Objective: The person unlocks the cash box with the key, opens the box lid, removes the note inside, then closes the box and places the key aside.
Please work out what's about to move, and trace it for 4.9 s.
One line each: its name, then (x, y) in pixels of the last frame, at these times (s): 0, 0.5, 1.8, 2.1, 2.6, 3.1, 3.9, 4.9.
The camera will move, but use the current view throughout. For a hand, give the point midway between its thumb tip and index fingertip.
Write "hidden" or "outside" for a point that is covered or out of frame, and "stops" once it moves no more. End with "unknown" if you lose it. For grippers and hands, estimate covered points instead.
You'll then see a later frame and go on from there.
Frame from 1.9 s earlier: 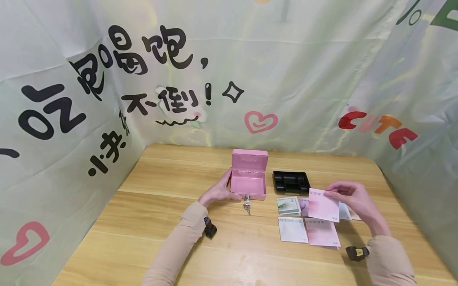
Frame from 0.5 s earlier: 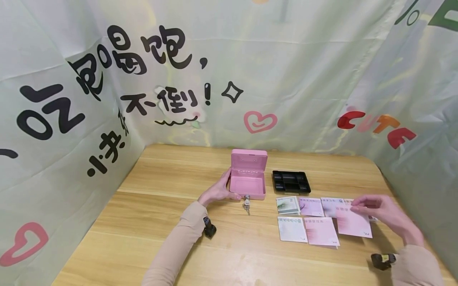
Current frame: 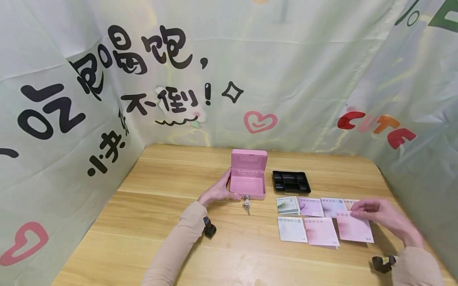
pink folded banknote: (354, 226) (354, 231) (352, 234) stops
right hand: (359, 215) (358, 220) (356, 223) (356, 221) (357, 218) (355, 212) (339, 191) (303, 177)

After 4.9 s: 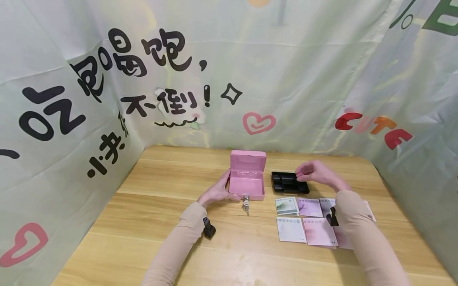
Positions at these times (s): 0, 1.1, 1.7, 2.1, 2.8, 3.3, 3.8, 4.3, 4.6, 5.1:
black coin tray: (290, 183) (289, 183) (290, 183) (290, 183) (288, 181) (282, 181) (271, 182) (259, 181) (253, 182) (248, 182)
right hand: (301, 178) (291, 186) (291, 186) (291, 185) (289, 184) (282, 184) (271, 185) (259, 184) (254, 183) (249, 183)

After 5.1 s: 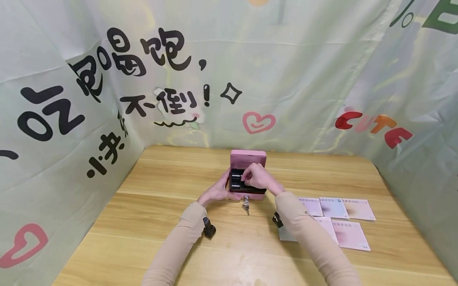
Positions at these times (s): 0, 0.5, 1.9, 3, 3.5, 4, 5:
left hand: (241, 182) (243, 182) (241, 182) (236, 161) (236, 160) (235, 165) (235, 180)
right hand: (249, 182) (249, 184) (246, 174) (263, 159) (267, 159) (270, 166) (270, 181)

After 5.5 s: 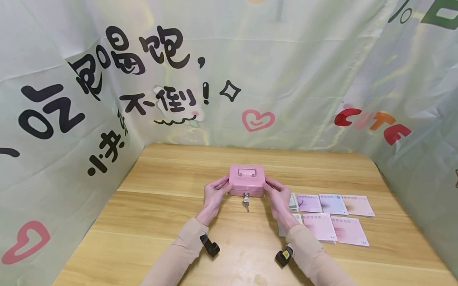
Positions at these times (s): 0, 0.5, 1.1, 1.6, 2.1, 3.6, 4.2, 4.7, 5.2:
left hand: (234, 181) (234, 182) (235, 174) (241, 172) (241, 176) stops
right hand: (268, 182) (269, 183) (268, 190) (261, 196) (255, 201) (253, 204) stops

